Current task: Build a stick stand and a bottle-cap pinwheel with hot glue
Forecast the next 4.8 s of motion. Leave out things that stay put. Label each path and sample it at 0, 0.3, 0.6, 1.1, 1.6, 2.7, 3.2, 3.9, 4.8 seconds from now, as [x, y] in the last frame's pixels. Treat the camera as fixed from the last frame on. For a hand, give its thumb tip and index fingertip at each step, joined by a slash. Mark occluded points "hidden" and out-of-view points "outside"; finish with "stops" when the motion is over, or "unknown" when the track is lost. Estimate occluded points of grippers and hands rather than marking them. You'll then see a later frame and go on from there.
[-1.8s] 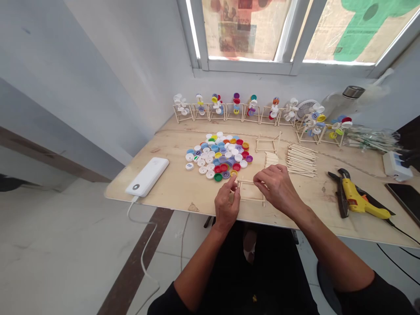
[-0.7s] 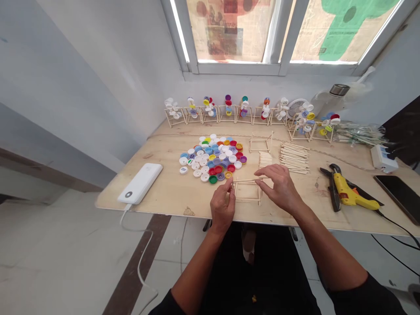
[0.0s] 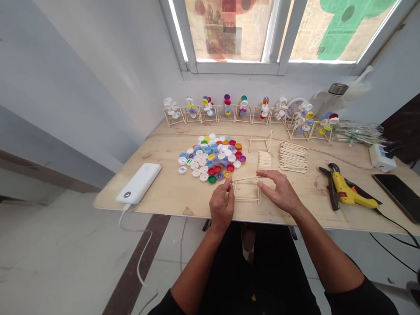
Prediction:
left hand: [233, 191]/[231, 178] [232, 191]/[231, 178] [232, 191]/[231, 178] [233, 191]/[231, 178] [233, 191]/[232, 178] [231, 192]/[227, 178] [227, 197]/[224, 185] [232, 201]/[230, 191] [233, 203]/[232, 191]
right hand: [259, 184]/[256, 175] [261, 184]/[256, 178] [263, 183]/[257, 179] [264, 185]/[258, 180] [265, 187]/[260, 182] [267, 193]/[265, 186] [270, 194]/[267, 190] [264, 199]/[261, 199] [264, 201]/[262, 201]

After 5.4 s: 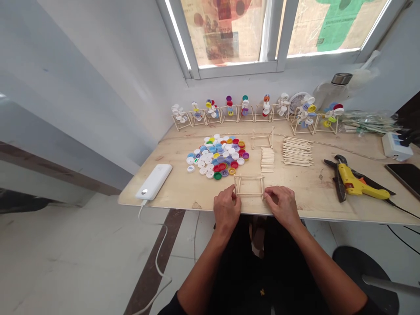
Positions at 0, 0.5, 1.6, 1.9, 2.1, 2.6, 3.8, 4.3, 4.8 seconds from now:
thin wooden stick: hidden hidden hidden hidden hidden [296, 159] [320, 129] [266, 159] [297, 172]
left hand: [236, 197]/[236, 186] [235, 198]/[234, 186] [236, 196]/[232, 186] [237, 195]/[233, 186] [236, 195]/[233, 187] [235, 195]/[233, 187] [235, 195]/[233, 185] [230, 191]/[229, 180] [230, 190]/[228, 181]
right hand: [265, 194]/[264, 194] [268, 183]/[266, 179] [303, 170]/[300, 170] [303, 161]/[300, 163] [298, 160]/[295, 163] [298, 158]/[297, 162] [321, 128]/[321, 132] [270, 161]/[271, 163] [302, 172]/[300, 174]

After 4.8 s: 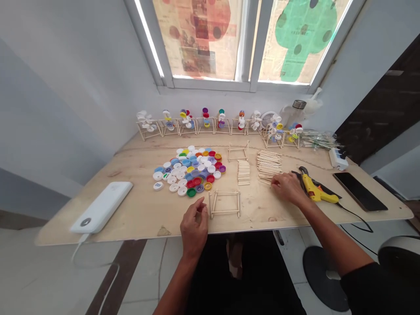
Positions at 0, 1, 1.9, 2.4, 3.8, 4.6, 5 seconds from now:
thin wooden stick: hidden [269, 170] [218, 194] [219, 194] hidden hidden [228, 194]
left hand: [206, 209]/[203, 198] [207, 209]/[204, 199] [207, 203]/[206, 193] [208, 204]/[209, 193] [233, 200]/[231, 203] [227, 198]/[228, 203] [221, 188]/[224, 186]
right hand: [275, 183]/[274, 185] [272, 172]/[274, 175] [228, 190]/[229, 195] [230, 190]/[231, 193] [257, 203]/[254, 203] stops

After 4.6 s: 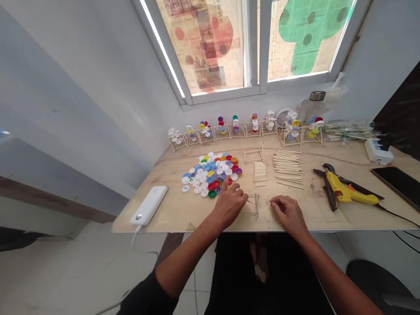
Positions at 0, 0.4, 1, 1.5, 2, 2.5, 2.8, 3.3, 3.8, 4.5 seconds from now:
thin wooden stick: hidden [239, 193] [251, 195] [252, 195] [250, 193] [240, 193] [240, 193] [240, 194] [242, 203] [239, 197]
left hand: [242, 198]/[243, 202] [233, 188]/[236, 187] [246, 195]/[248, 196] [245, 193]/[248, 196] [245, 193]/[247, 195] [220, 198]/[221, 188] [226, 197]/[226, 188] [227, 195]/[228, 189] [226, 196]/[226, 189] [253, 206]/[253, 195]
right hand: [273, 204]/[270, 205] [273, 204]/[271, 205] [273, 204]/[271, 205] [271, 200]/[268, 199] [255, 192]/[253, 193] [256, 193]/[255, 194] [256, 193]/[255, 194] [256, 193]/[255, 193] [263, 194]/[260, 193] [266, 200]/[264, 198]

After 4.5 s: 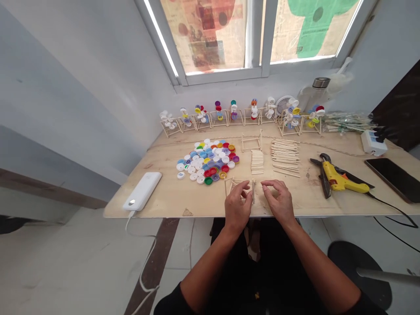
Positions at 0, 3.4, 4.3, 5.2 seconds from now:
wooden stick frame: [239, 190] [244, 194] [170, 193] [174, 192]
thin wooden stick: [236, 184] [239, 192] [169, 192] [182, 188]
left hand: [250, 193]/[250, 182] [172, 216]/[173, 203] [152, 204]/[151, 194] [176, 192]/[179, 194]
right hand: [264, 187]/[261, 186] [247, 200]/[250, 196] [177, 194]/[178, 194] [189, 178]/[187, 177]

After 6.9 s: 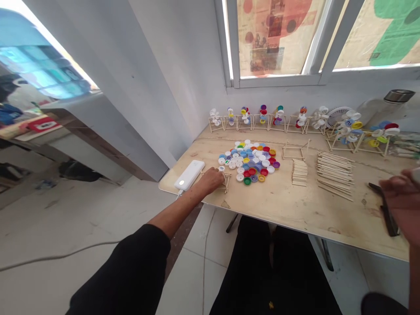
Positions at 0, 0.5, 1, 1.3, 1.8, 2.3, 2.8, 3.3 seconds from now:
thin wooden stick: hidden hidden hidden hidden hidden [232, 191] [245, 191] [239, 194]
small white plastic piece: [416, 175] [319, 204] stops
left hand: [219, 180]/[219, 183] [218, 179]/[218, 182] [219, 184]/[218, 187] [222, 184]/[220, 189] [219, 181]/[217, 185] [232, 198]/[232, 200] [244, 196]/[243, 197] [209, 191]/[210, 190]
right hand: outside/[401, 166] [320, 209]/[319, 200] stops

